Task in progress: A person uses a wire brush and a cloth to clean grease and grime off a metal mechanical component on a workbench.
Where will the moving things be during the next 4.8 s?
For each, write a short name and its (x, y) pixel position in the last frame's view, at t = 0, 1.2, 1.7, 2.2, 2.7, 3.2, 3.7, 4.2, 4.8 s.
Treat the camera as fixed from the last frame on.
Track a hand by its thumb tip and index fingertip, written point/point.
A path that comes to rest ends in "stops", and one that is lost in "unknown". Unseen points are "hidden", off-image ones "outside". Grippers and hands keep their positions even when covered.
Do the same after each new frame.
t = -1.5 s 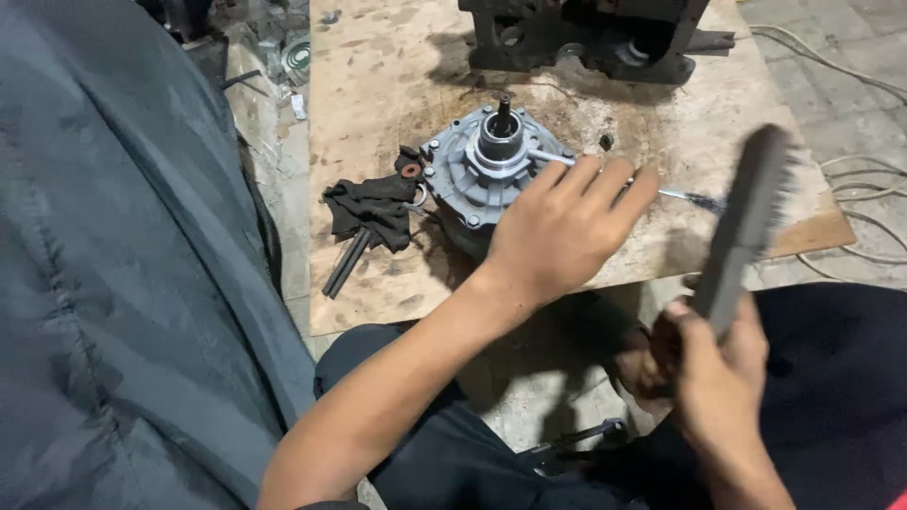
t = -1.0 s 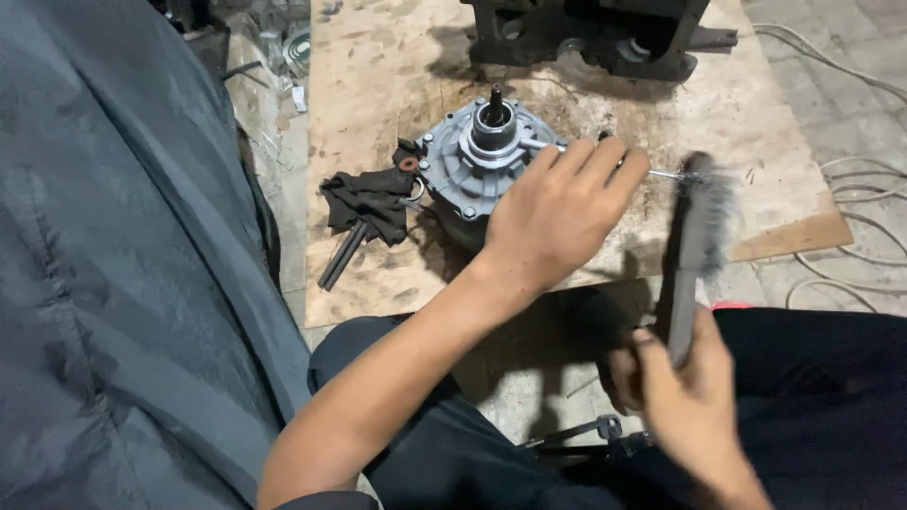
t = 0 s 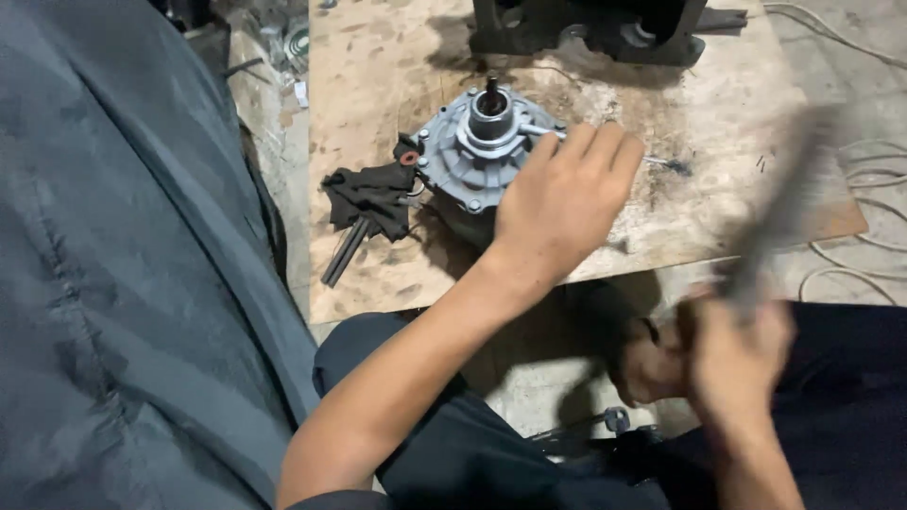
large wire brush: (768, 234) (749, 229) (794, 243) (775, 245) (719, 234) (750, 249) (651, 215) (721, 226) (723, 244)
thin silver rod tool: (604, 147) (605, 141) (601, 141) (596, 132) (587, 129) (584, 130) (557, 116) (581, 131) (578, 128)
left hand: (610, 159)/(622, 155) (613, 151)/(624, 145) (594, 155)/(617, 145) (603, 145)/(617, 133) (591, 144)/(609, 127) (590, 145)/(604, 136) (568, 144)/(581, 128) (589, 155)/(607, 137) (569, 162)/(598, 139)
right hand: (701, 301)/(709, 292) (676, 285)/(691, 278) (714, 266)/(726, 268) (696, 275)/(714, 269) (649, 277)/(672, 284) (668, 264)/(686, 290) (603, 286)/(603, 284) (634, 271)/(657, 262) (628, 298)/(635, 295)

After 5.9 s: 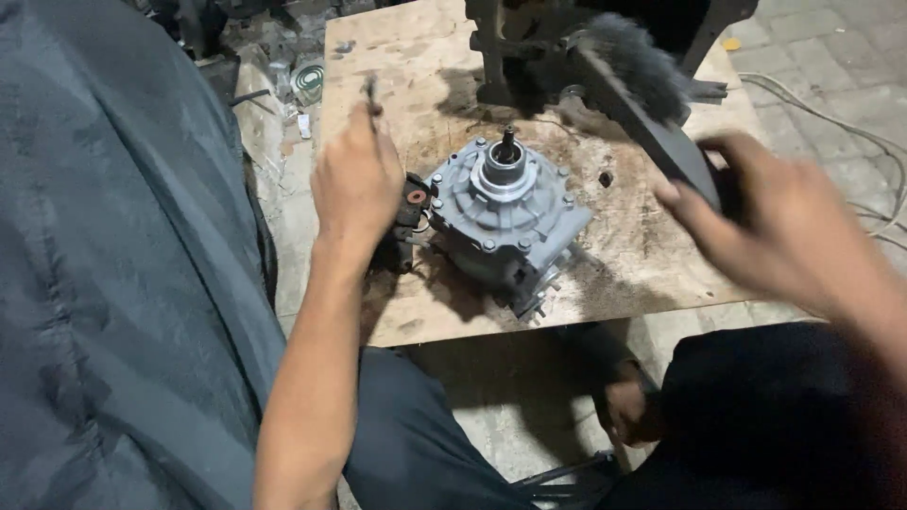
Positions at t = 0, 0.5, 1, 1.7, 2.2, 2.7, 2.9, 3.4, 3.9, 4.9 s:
large wire brush: (669, 144) (574, 165) (583, 163) (586, 167) (577, 163) (580, 162) (586, 162) (573, 149) (554, 130) (581, 163)
thin silver rod tool: (373, 111) (413, 261) stops
metal ring: (420, 223) (420, 223) (420, 223) (420, 223) (420, 223) (423, 221) (435, 201) (497, 99) (486, 124) (491, 134)
left hand: (380, 130)/(373, 108) (422, 164)/(447, 129) (524, 185)/(507, 132) (509, 150)/(513, 133) (389, 169)/(397, 171) (430, 233)/(422, 213) (423, 210)/(427, 210) (483, 92)/(492, 112) (467, 121)/(473, 142) (471, 134)/(478, 148)
right hand: (662, 200)/(693, 155) (593, 204)/(598, 187) (614, 200)/(613, 155) (598, 181)/(607, 163) (602, 163)/(609, 147) (610, 161)/(611, 148) (610, 156)/(611, 140) (522, 108)/(512, 102) (536, 155)/(535, 104) (611, 198)/(605, 150)

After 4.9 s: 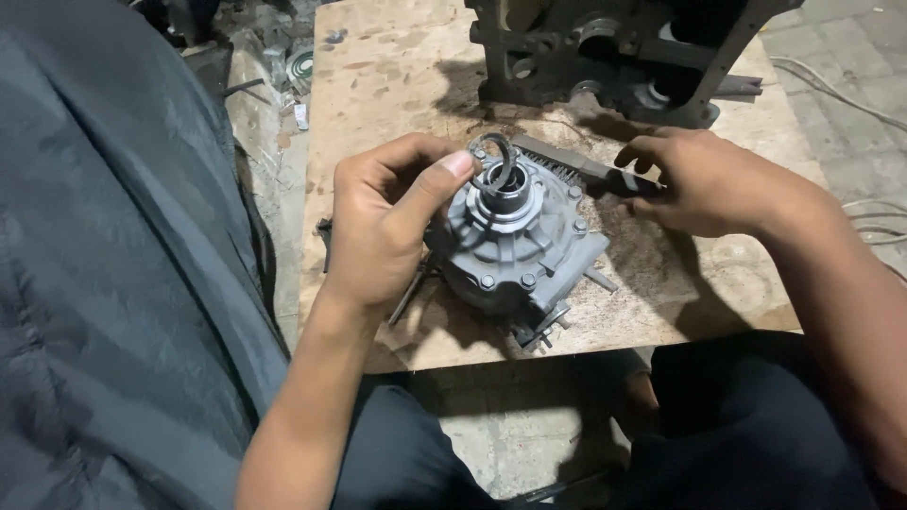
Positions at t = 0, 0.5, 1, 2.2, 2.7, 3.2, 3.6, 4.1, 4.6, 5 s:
large wire brush: (595, 171) (600, 174) (603, 169) (598, 111) (568, 166) (585, 182) (597, 175) (601, 157) (603, 147) (580, 197)
metal ring: (490, 162) (500, 156) (509, 168) (505, 172) (504, 169) (508, 173) (508, 174) (509, 168) stops
left hand: (466, 159)/(474, 175) (474, 154)/(486, 164) (517, 199)/(508, 142) (511, 207)/(503, 149) (502, 195)/(502, 156) (506, 200)/(498, 155) (505, 207)/(500, 155) (508, 201)/(501, 152) (523, 215)/(512, 148) (517, 211)/(510, 144)
right hand: (629, 213)/(623, 156) (629, 211)/(626, 143) (637, 208)/(632, 172) (590, 163)/(625, 116) (632, 112)/(568, 155) (587, 100)/(596, 154) (605, 105)/(617, 151) (600, 96)/(607, 145) (610, 89)/(652, 132) (581, 134)/(588, 174)

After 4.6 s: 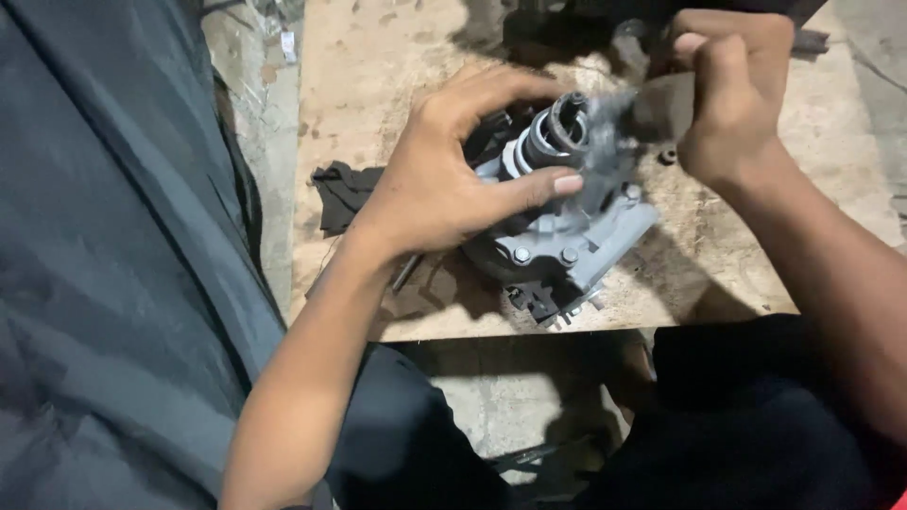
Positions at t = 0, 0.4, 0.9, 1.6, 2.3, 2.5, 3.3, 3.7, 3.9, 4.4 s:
large wire brush: (669, 102) (643, 163) (658, 143) (687, 116) (680, 80) (695, 71) (687, 75) (670, 121) (716, 111) (716, 130)
left hand: (574, 182)/(567, 95) (564, 176)/(562, 90) (563, 173)/(569, 94) (570, 178)/(568, 98) (575, 175)/(577, 91) (574, 178)/(574, 96) (580, 169)/(580, 93) (565, 171)/(586, 83) (574, 181)/(588, 99) (570, 185)/(587, 98)
right hand: (689, 27)/(736, 87) (663, 82)/(650, 136) (681, 65)/(666, 126) (719, 42)/(725, 104) (709, 10)/(748, 75) outside/(741, 63) (726, 11)/(769, 73) (705, 42)/(662, 122) (762, 22)/(694, 83) (762, 35)/(685, 99)

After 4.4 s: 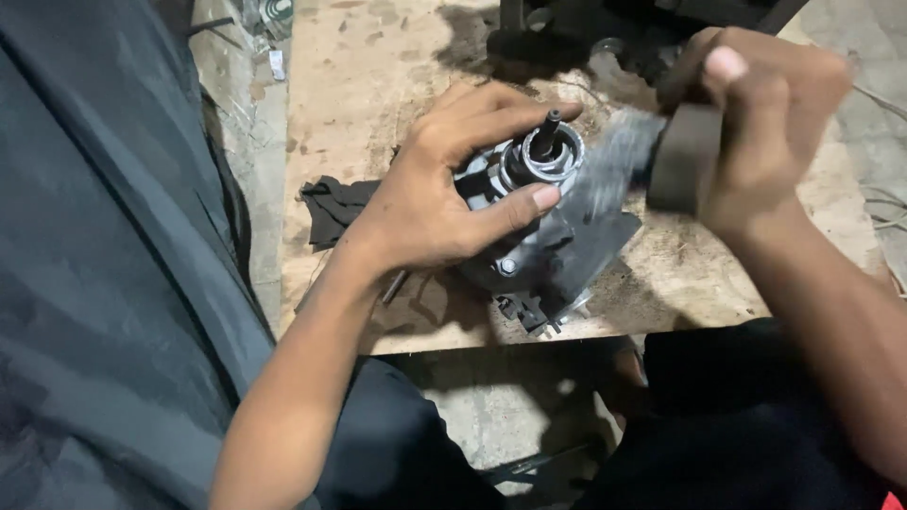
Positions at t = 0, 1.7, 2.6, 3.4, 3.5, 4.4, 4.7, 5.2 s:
large wire brush: (692, 142) (718, 61) (771, 51) (742, 122) (742, 121) (750, 67) (751, 61) (663, 139)
metal ring: (553, 152) (548, 142) (543, 140) (521, 463) (521, 463) hidden hidden hidden
left hand: (554, 197)/(568, 113) (548, 179)/(551, 113) (537, 176)/(542, 113) (536, 180)/(546, 118) (537, 181)/(547, 119) (542, 182)/(546, 118) (548, 183)/(549, 126) (546, 189)/(549, 126)
right hand: (729, 54)/(661, 112) (700, 94)/(774, 36) (720, 97)/(770, 26) (684, 144)/(742, 64) (682, 141)/(741, 70) (714, 79)/(759, 35) (715, 95)/(736, 42) (650, 172)/(679, 96)

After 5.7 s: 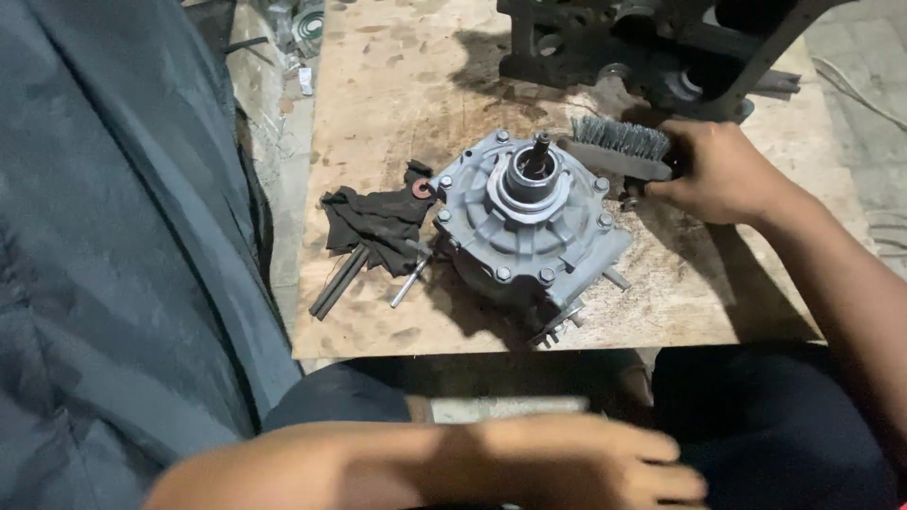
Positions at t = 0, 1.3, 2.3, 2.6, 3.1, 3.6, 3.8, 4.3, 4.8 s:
large wire brush: (652, 166) (653, 152) (661, 161) (670, 161) stops
metal ring: hidden hidden (417, 325) (407, 293) (390, 238) (415, 277) (415, 277) hidden hidden
short metal punch: (615, 278) (615, 278) (615, 278) (615, 278) (626, 233) (639, 180) (677, 175) (669, 228) (641, 243)
left hand: (650, 505)/(618, 506) (494, 402)/(494, 410) (400, 327)/(434, 321) (435, 300)/(413, 273) (391, 237)/(377, 237) (426, 243)/(402, 224) (386, 176)/(380, 156) (515, 202)/(503, 143) (567, 303)/(544, 141)
right hand: (649, 194)/(653, 137) (651, 186)/(664, 122) (655, 178)/(660, 128) (652, 173)/(658, 135) (614, 256)/(604, 241) (662, 208)/(638, 168) (708, 181)/(673, 207) (658, 249)/(671, 229) (639, 260)/(631, 239)

